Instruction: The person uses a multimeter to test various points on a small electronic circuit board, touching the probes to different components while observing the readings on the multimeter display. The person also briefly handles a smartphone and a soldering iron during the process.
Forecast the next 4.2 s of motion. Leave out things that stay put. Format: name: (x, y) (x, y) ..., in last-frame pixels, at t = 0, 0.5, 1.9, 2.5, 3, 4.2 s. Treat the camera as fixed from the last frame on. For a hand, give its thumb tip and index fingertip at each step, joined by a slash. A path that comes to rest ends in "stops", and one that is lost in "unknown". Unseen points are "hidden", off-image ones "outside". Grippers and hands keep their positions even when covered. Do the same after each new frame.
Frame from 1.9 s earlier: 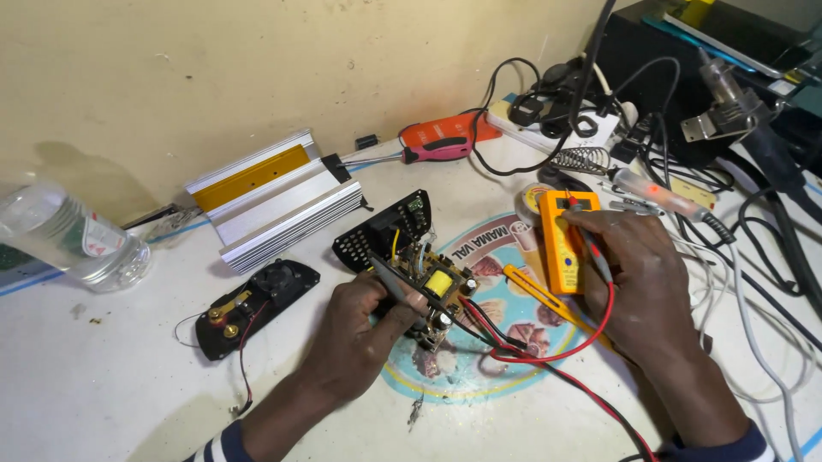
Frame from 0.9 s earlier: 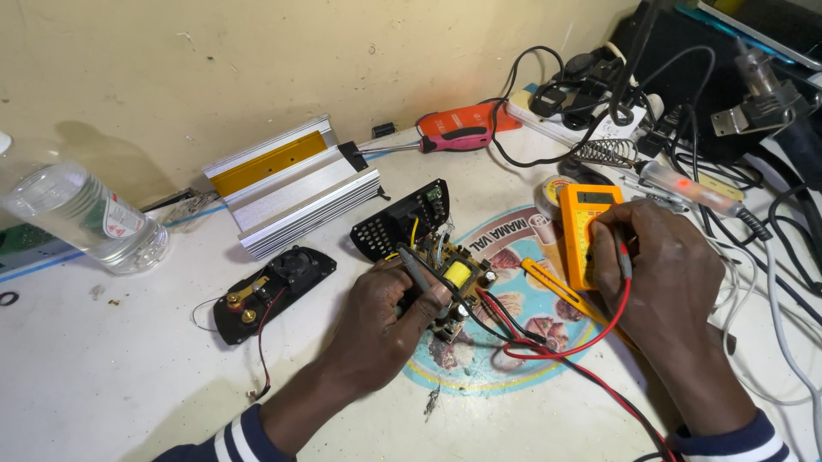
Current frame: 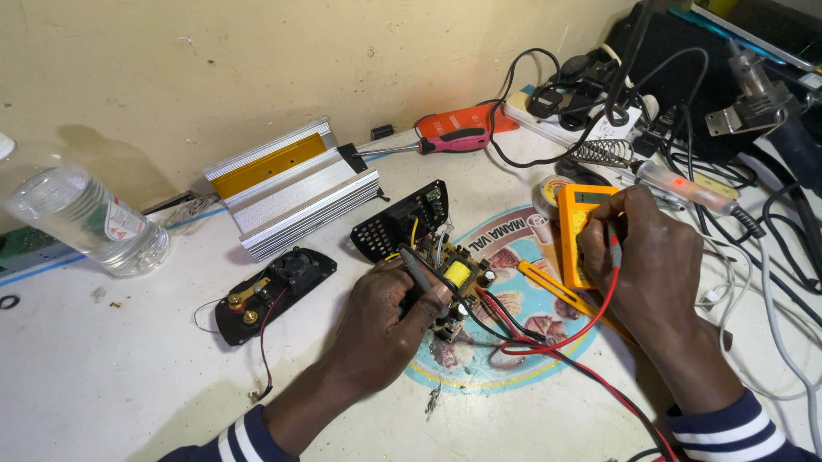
red and grey multimeter probe: (614, 246) (627, 241) (624, 250) (616, 258) (668, 283) (523, 364)
black and grey multimeter probe: (417, 272) (417, 272) (419, 273) (419, 272) (423, 281) (430, 301)
left hand: (443, 292)/(440, 301) (446, 291)/(441, 308) (447, 286)/(440, 306) (447, 286)/(441, 307) (448, 298)/(442, 298) (459, 313)/(455, 309)
right hand: (599, 222)/(606, 214) (603, 220)/(609, 218) (608, 240)/(596, 223) (593, 237)/(588, 228) (621, 261)/(600, 241) (499, 356)/(502, 361)

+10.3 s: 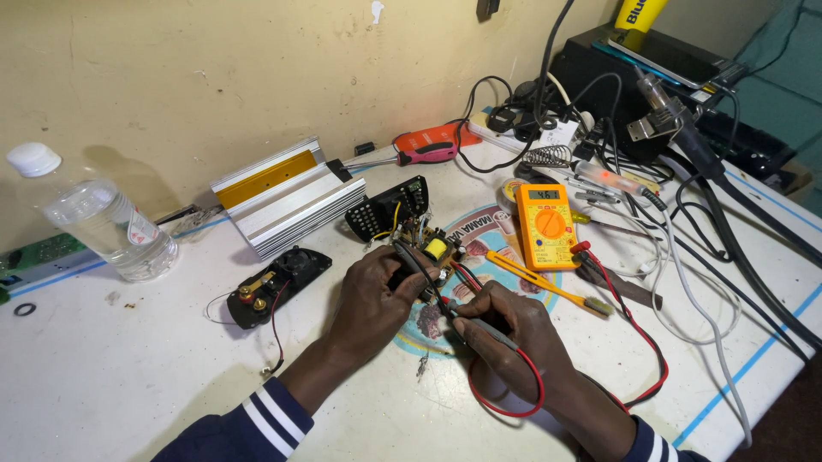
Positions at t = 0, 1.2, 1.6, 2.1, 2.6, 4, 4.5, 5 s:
small circuit board with yellow transformer and wired black panel: (428, 250) (428, 251) (431, 251) (423, 259) (423, 259) (433, 255) (429, 250) (446, 239)
red and grey multimeter probe: (485, 329) (486, 331) (474, 341) (481, 331) stops
black and grey multimeter probe: (412, 263) (414, 263) (412, 279) (433, 405) hidden (458, 386) stops
soldering iron with translucent handle: (608, 177) (608, 177) (608, 177) (608, 177) outside (622, 331) (516, 227) (507, 229)
left hand: (428, 274)/(432, 265) (426, 273)/(433, 272) (440, 270)/(447, 261) (423, 408)/(487, 391) (586, 390)/(602, 375) (442, 298)/(452, 280) (430, 297)/(431, 283) (436, 260)/(430, 255)
right hand: (458, 322)/(461, 323) (458, 323)/(462, 326) (467, 340)/(453, 325) (630, 191)/(624, 193) outside (572, 320)/(550, 298) (479, 262)/(478, 197) (444, 280)/(483, 187)

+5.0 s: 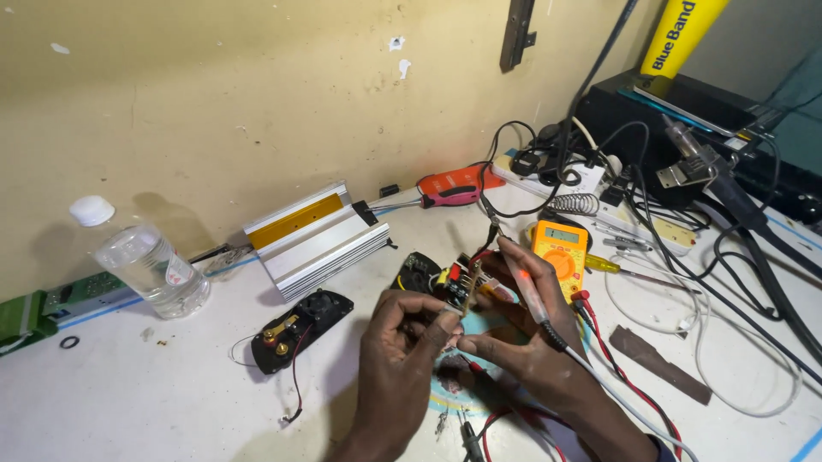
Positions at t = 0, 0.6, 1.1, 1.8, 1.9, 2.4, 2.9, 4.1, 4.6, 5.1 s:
small circuit board with yellow transformer and wired black panel: (462, 293) (479, 310) (471, 310) (480, 307) (480, 307) (475, 323) (473, 335) (470, 322) stops
soldering iron with translucent handle: (525, 285) (524, 284) (517, 295) (534, 287) (535, 287) (514, 287) (506, 290) (507, 303) (502, 307) (512, 308)
left hand: (451, 316)/(446, 309) (467, 330)/(469, 336) (471, 336)/(463, 340) (475, 335)/(473, 342) (471, 334)/(467, 341) (458, 328)/(476, 326) (459, 335)/(475, 320) (448, 331)/(439, 301) (435, 321)/(430, 300) (432, 314)/(424, 300)
right hand: (459, 339)/(501, 241) (469, 359)/(510, 249) (458, 357)/(503, 260) (480, 366)/(516, 248) (488, 366)/(517, 247) (487, 366)/(503, 250) (485, 377)/(491, 257) (450, 341)/(477, 265) (445, 371)/(475, 267) (454, 360)/(484, 271)

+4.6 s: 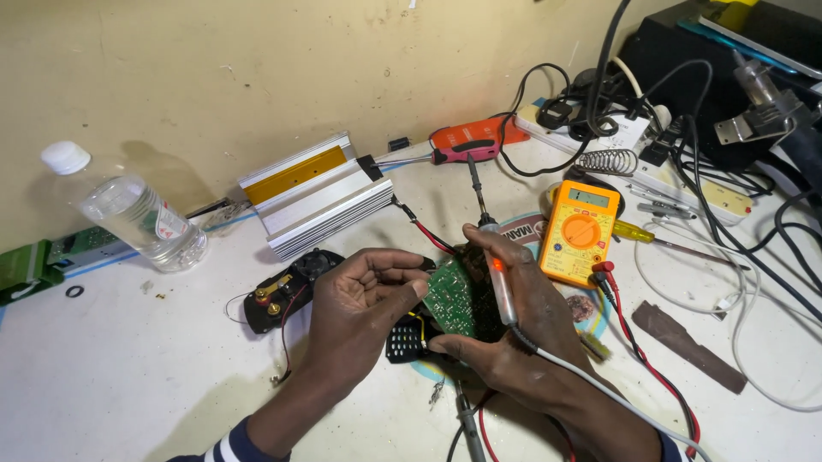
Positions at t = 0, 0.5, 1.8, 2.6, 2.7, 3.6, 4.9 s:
small circuit board with yellow transformer and wired black panel: (459, 295) (460, 288) (460, 286) (470, 271) (476, 270) (503, 271) (504, 280)
soldering iron with translucent handle: (498, 275) (510, 275) (484, 264) (441, 248) (433, 245) (449, 224) (795, 200)
left hand: (425, 286)/(422, 263) (423, 278)/(417, 263) (436, 288)/(439, 280) (450, 313)/(484, 277) (462, 317)/(495, 280) (485, 282)/(497, 278) (497, 290)/(525, 270)
right hand: (433, 341)/(474, 228) (445, 328)/(482, 233) (441, 335)/(487, 220) (465, 330)/(503, 214) (479, 333)/(496, 213) (490, 316)/(501, 202) (769, 186)/(738, 181)

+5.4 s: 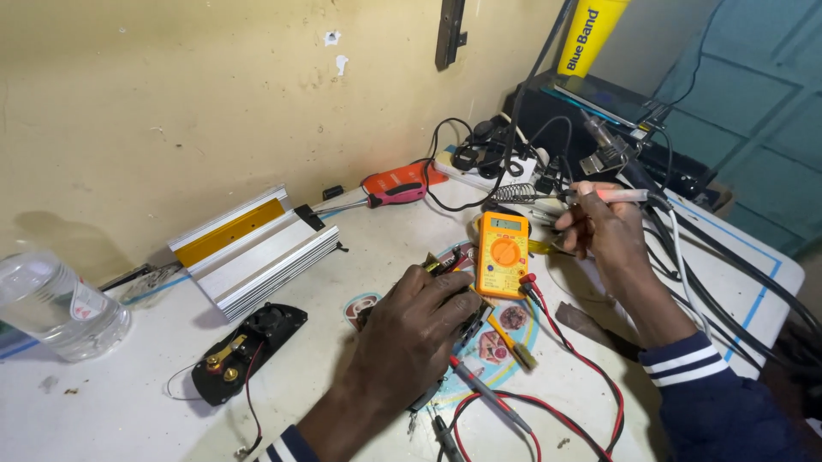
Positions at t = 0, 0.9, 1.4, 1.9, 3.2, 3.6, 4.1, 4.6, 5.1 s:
small circuit board with yellow transformer and wired black panel: (462, 302) (460, 302) (463, 302) (461, 300) (459, 295) (466, 292) (453, 298) (446, 286) (445, 290)
soldering iron with translucent handle: (606, 195) (578, 214) stops
left hand: (445, 323)/(480, 294) (463, 307)/(467, 281) (462, 304)/(473, 284) (467, 307)/(474, 296) (462, 306)/(469, 299) (477, 301)/(468, 301) (476, 309)/(468, 304) (488, 316)/(473, 315) (480, 315)/(470, 313)
right hand: (582, 183)/(573, 193) (558, 225)/(553, 233) (491, 309)/(490, 296) (491, 312)/(487, 307) (516, 334)/(476, 304) (496, 312)/(484, 305) (647, 170)/(643, 170) (608, 111)/(641, 91) (610, 132)/(638, 79)

